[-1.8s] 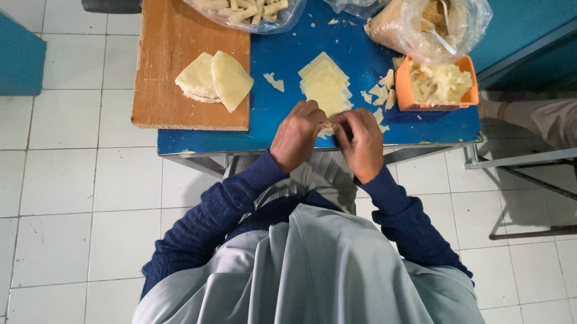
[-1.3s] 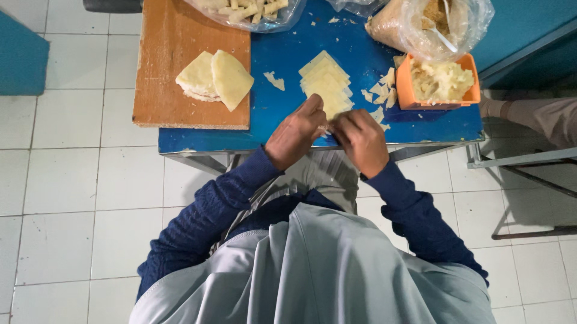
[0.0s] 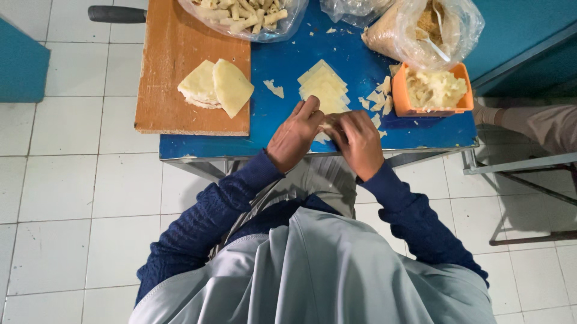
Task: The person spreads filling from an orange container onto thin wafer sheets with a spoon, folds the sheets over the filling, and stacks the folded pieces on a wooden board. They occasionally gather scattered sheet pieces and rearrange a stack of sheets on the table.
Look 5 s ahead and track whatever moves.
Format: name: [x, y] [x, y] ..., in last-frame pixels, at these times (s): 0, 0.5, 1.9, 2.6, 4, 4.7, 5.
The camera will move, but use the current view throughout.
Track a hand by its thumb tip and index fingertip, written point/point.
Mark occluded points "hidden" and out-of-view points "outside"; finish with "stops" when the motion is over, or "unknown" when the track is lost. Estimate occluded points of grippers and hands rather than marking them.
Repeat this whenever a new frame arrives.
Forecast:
white plastic spoon: [438, 50] [438, 50] [430, 47] [436, 28] [343, 129] [437, 51] [437, 51]
small filled pastry wrapper: [325, 126] [321, 112] hidden hidden hidden hidden hidden
left hand: [321, 130]/[319, 122] [315, 149]/[320, 132] [321, 158]/[329, 139] [305, 132]/[300, 123] [312, 127]/[314, 106] [316, 132]/[318, 119] [315, 129]/[317, 119]
right hand: [329, 129]/[333, 119] [341, 120]/[327, 101] [438, 56]/[441, 50] [452, 38]/[444, 34] [377, 145]/[367, 136] [374, 111]/[371, 110] [346, 137]/[351, 131]

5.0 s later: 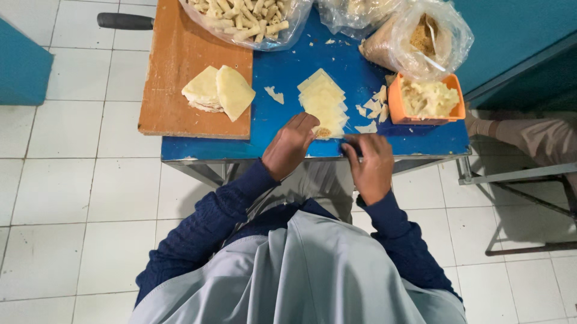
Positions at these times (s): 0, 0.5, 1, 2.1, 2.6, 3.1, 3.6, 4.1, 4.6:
small filled pastry wrapper: [326, 129] [323, 133] [322, 130] [323, 127] [323, 126] [322, 119] [316, 106] hidden hidden
left hand: [313, 134]/[315, 125] [317, 149]/[316, 132] [316, 125]/[317, 124] [317, 123]/[315, 123] [317, 129]/[316, 123] [309, 145]/[319, 127] [318, 154]/[323, 131] [321, 155]/[329, 134] [319, 154]/[327, 141]
right hand: [344, 143]/[348, 137] [332, 136]/[330, 130] [327, 130]/[327, 124] [325, 129]/[329, 123] [326, 125]/[330, 122] [334, 128]/[323, 109] [327, 113]/[317, 90] outside [432, 60]/[438, 58]

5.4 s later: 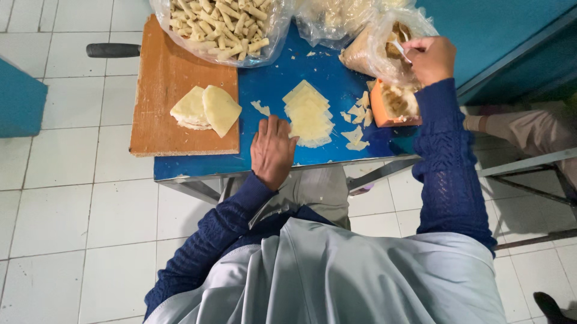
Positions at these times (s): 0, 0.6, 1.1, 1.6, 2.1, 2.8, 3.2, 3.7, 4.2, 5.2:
white plastic spoon: [401, 50] [368, 103] [324, 135] [354, 119] [409, 57] stops
left hand: [297, 140]/[287, 131] [297, 137]/[291, 128] [297, 133]/[298, 131] [305, 138]/[303, 126] [306, 141]/[306, 128] [306, 140]/[306, 130] [301, 127]/[305, 124] [307, 132]/[306, 128] [307, 128]/[305, 127] [304, 139]/[305, 124]
right hand: [404, 49]/[404, 42] [389, 116]/[382, 108] [346, 144]/[341, 136] [378, 135]/[376, 126] [382, 102]/[377, 93] [317, 140]/[319, 130] [318, 126]/[319, 122] [318, 129]/[321, 122] [313, 130]/[317, 125] [323, 132]/[312, 118]

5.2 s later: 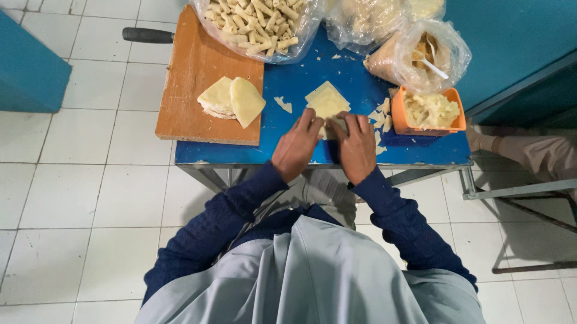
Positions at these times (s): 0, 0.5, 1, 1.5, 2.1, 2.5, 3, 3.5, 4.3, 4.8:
left hand: [320, 139]/[322, 124] [321, 149]/[325, 133] [314, 149]/[313, 129] [316, 145]/[316, 130] [309, 198]/[302, 195] [286, 193]/[287, 194] [254, 181]/[258, 181] [271, 197]/[279, 199] [292, 198]/[292, 196] [310, 84]/[288, 54]
right hand: [339, 135]/[330, 119] [335, 120]/[324, 95] [312, 73]/[287, 77] [442, 55]/[436, 55] [433, 75]/[433, 65] [363, 112]/[355, 98] [348, 113]/[336, 99] [346, 110]/[332, 95] [361, 63]/[350, 53] [322, 72]/[344, 55]

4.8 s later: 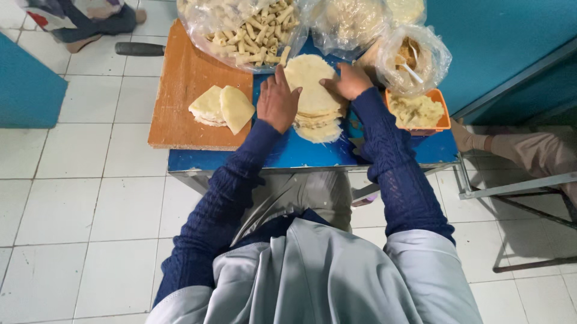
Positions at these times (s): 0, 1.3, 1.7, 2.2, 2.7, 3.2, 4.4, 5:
thick stack of round pastry sheets: [313, 88] [352, 56] [380, 59] [398, 59] [370, 68] [400, 78] [528, 99] [489, 98]
fanned pile of cut pastry wrappers: [319, 131] [319, 131] [316, 124] [320, 112] [313, 133] stops
single wedge-shaped pastry wrapper: hidden hidden hidden hidden [332, 95] [315, 93] stops
clear plastic bag of pale pastry sheets: [406, 11] [406, 11] [406, 11] [406, 11] [406, 11] [406, 11] [406, 11] [395, 5]
left hand: [301, 90]/[278, 62] [311, 37]/[310, 17] [307, 132]/[298, 117] [317, 94]/[312, 93] [335, 91]/[335, 87] [301, 86]/[299, 86] [367, 51]/[372, 39] [409, 18]/[426, 17]
right hand: [312, 78]/[333, 62] [383, 55]/[371, 44] [414, 69]/[392, 56] [434, 71]/[406, 56] [405, 83]/[378, 69] [435, 97]/[414, 75] [546, 124]/[535, 100] [499, 110]/[495, 95]

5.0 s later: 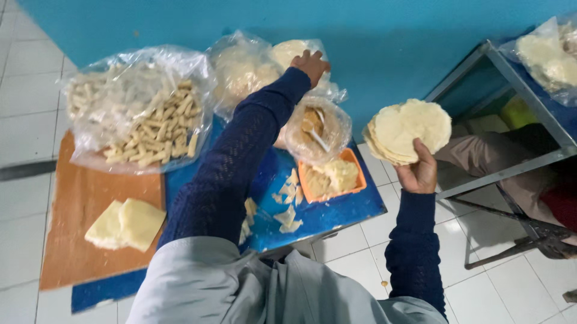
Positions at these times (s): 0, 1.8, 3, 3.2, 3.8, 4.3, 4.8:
thick stack of round pastry sheets: [408, 131] [360, 49] [311, 24] [253, 44] [259, 45] [257, 40] [256, 41]
clear plastic bag of pale pastry sheets: [302, 65] [252, 51] [260, 64] [256, 65] [243, 69] stops
left hand: [319, 72]/[334, 68] [247, 35]/[208, 14] [260, 93]/[265, 86] [253, 116]/[260, 101] [263, 21]/[257, 18] [251, 15]/[247, 6] outside
right hand: [418, 141]/[413, 126] [367, 55]/[369, 36] [312, 7]/outside [262, 60]/[241, 25] [260, 36]/[261, 27] [256, 91]/[233, 43] [256, 83]/[233, 32]

